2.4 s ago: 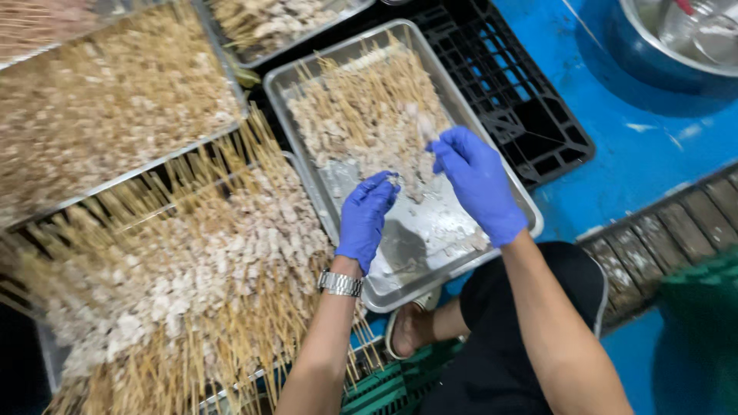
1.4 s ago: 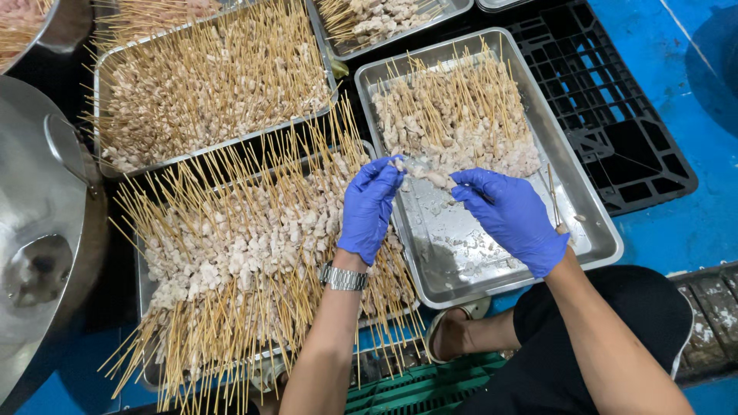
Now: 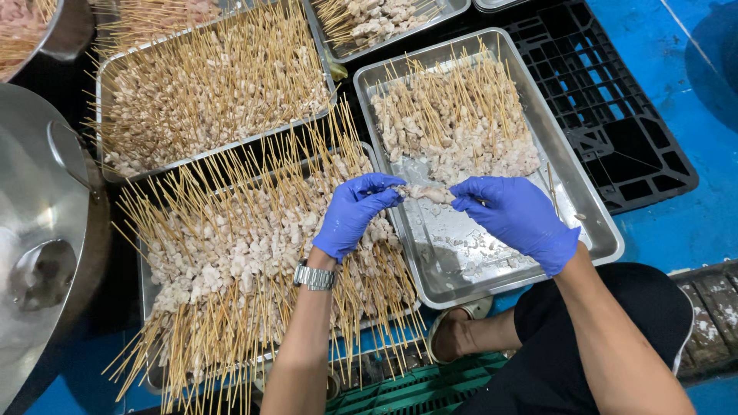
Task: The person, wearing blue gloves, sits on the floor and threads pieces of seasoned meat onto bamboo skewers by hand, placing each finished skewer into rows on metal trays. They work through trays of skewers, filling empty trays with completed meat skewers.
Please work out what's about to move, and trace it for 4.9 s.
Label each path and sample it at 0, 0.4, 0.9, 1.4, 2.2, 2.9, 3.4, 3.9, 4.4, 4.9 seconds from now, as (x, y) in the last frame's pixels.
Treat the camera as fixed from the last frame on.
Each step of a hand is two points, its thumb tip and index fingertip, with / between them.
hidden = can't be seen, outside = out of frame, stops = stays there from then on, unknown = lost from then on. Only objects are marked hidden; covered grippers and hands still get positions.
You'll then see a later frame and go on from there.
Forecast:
bamboo skewer with pale meat: (429, 194) (432, 186) (433, 183) (432, 185) (450, 172) (484, 147) (486, 150) (485, 151) stops
left hand: (391, 192)/(397, 182) (393, 180)/(398, 169) (398, 181)/(398, 162) (398, 190)/(401, 174) (389, 173)/(401, 169) (442, 186)/(452, 189) (495, 261)/(495, 247) (500, 250)/(499, 249) (440, 197)/(449, 218) (439, 193)/(465, 184)
right hand: (457, 205)/(455, 193) (462, 201)/(461, 188) (458, 200)/(457, 189) (460, 201)/(459, 189) (473, 189)/(472, 179) (505, 165)/(508, 153) (503, 169)/(506, 155) (503, 172)/(506, 157) (500, 168)/(503, 156) (496, 169)/(500, 157)

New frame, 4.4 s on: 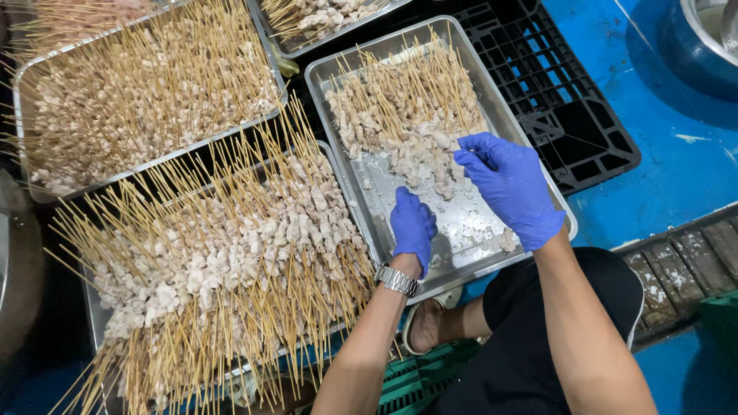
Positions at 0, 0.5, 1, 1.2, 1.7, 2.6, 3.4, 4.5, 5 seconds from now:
bamboo skewer with pale meat: (442, 141) (438, 142) (432, 145) (426, 148) (382, 193) (374, 181) (390, 171) (393, 176) (392, 183)
small pale meat piece: hidden (415, 208) (395, 200) (388, 197) (363, 189) (356, 171) (374, 162) (362, 169) (373, 180)
left hand: (405, 189)/(415, 209) (403, 185)/(428, 174) (370, 177)/(387, 197) (356, 174)/(394, 165) (360, 164)/(419, 153) (349, 165)/(396, 155) (373, 181)/(380, 172) (352, 172)/(356, 156) (361, 174)/(361, 160)
right hand: (458, 157)/(461, 144) (454, 158)/(457, 146) (450, 161)/(452, 149) (439, 171)/(446, 155) (397, 214)/(390, 186) (384, 203)/(382, 186) (395, 193)/(401, 169) (416, 193)/(413, 177) (419, 197)/(412, 183)

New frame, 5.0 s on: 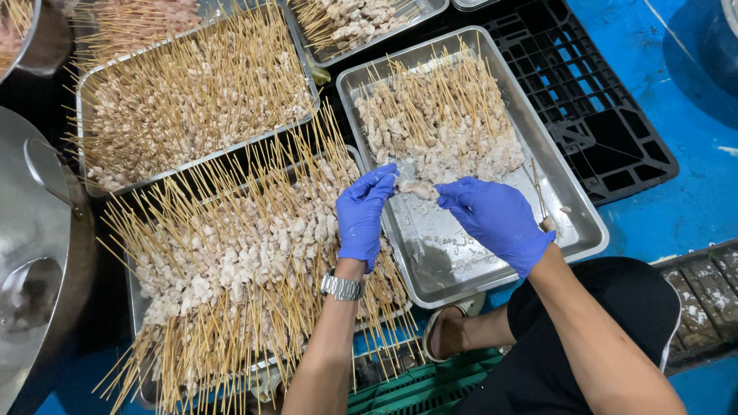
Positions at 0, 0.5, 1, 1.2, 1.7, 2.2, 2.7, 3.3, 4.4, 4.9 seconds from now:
bamboo skewer with pale meat: (419, 189) (413, 189) (380, 198) (378, 200) (370, 201) (367, 197) (362, 201) (358, 206) (330, 215) (339, 228)
left hand: (389, 180)/(389, 167) (394, 179)/(392, 166) (342, 154)/(371, 182) (340, 150)/(365, 183) (324, 161)/(354, 193) (300, 169)/(357, 170) (296, 179)/(350, 180) (295, 177)/(339, 192) (275, 184)/(316, 184) (249, 215)/(269, 191)
right hand: (446, 204)/(439, 190) (433, 204)/(429, 192) (405, 219)/(402, 216) (402, 220)/(401, 213) (399, 223)/(398, 212) (395, 225)/(394, 215) (391, 228)/(391, 216) (388, 232)/(386, 219) (374, 241)/(371, 220) (387, 227)/(382, 229)

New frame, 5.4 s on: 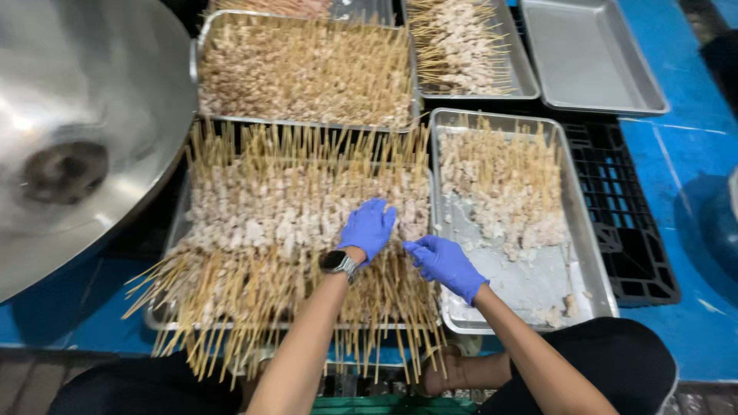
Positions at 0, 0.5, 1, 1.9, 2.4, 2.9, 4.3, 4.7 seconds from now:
bamboo skewer with a little meat: (570, 302) hidden hidden (585, 262) (576, 238) (602, 234) (539, 301) (567, 294)
small pale meat scrap: (551, 315) (551, 315) (551, 315) hidden hidden hidden hidden (503, 298)
left hand: (394, 210)/(382, 198) (399, 224)/(385, 205) (450, 259)/(441, 231) (524, 331)/(512, 321) (489, 320)/(489, 310) (494, 286)/(504, 284) (476, 321)/(482, 310) (485, 290)/(498, 289)
right hand: (413, 249)/(416, 256) (567, 284)/(577, 290) (560, 298)/(564, 303) (586, 260)/(571, 256) (608, 233)/(577, 234) (584, 249)/(568, 223) (560, 239)/(550, 230) (549, 239)/(550, 231)

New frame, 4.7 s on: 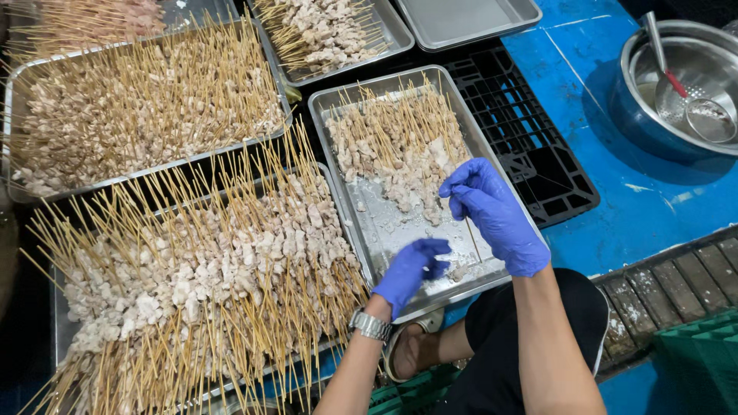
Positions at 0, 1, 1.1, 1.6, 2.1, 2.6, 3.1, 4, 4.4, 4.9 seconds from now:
bamboo skewer with a little meat: (475, 248) (339, 223) (339, 223) (341, 223) (324, 213) (322, 227) (323, 239) (316, 233) (309, 243) (300, 240)
small pale meat scrap: (442, 258) hidden hidden hidden (314, 200) (285, 218) (295, 227) (296, 221) (290, 224) (283, 228)
left hand: (431, 252)/(443, 246) (296, 185)/(319, 211) (296, 185)/(319, 214) (295, 182)/(321, 211) (263, 187)/(317, 183) (253, 198)/(275, 172) (266, 192)/(285, 175) (253, 194)/(299, 175) (261, 199)/(282, 235) (231, 212)/(282, 215)
right hand: (458, 190)/(456, 181) (362, 253)/(358, 240) (361, 254)/(358, 241) (358, 252)/(355, 240) (347, 247)/(345, 236) (362, 260)/(355, 238) (359, 271)/(350, 247) (351, 267)/(346, 246) (343, 272)/(339, 252) (341, 269)/(337, 251)

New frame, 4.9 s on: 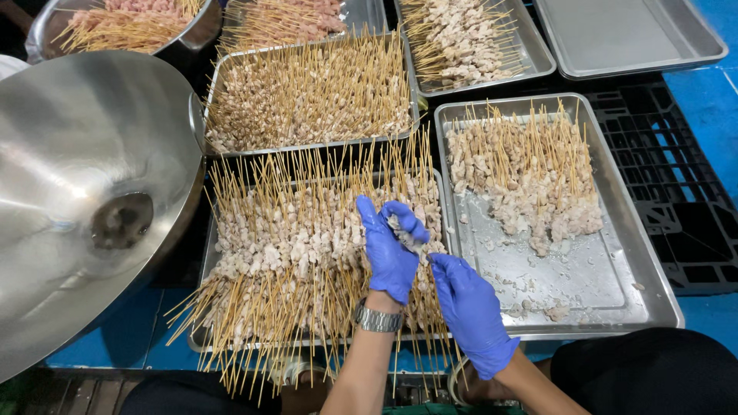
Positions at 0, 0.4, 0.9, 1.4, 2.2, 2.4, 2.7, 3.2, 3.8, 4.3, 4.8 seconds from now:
bamboo skewer with chunky meat: hidden hidden hidden hidden hidden hidden hidden hidden (525, 201) (529, 198) (389, 263)
left hand: (357, 197)/(399, 210) (357, 206)/(408, 201) (421, 226)/(421, 218) (339, 230)/(340, 218) (309, 261)/(307, 247) (303, 265)/(301, 251) (300, 278)/(295, 264) (298, 292)/(294, 276) (309, 291)/(303, 275) (331, 282)/(342, 271) (373, 275)/(380, 253)
right hand: (438, 274)/(438, 256) (440, 270)/(436, 256) (452, 257)/(441, 249) (460, 250)/(455, 243) (531, 224)/(535, 221) (572, 211)/(582, 207) (581, 208)/(589, 210) (551, 181)/(558, 174) (512, 182)/(526, 194) (541, 176)/(529, 175) (440, 312)/(407, 306)

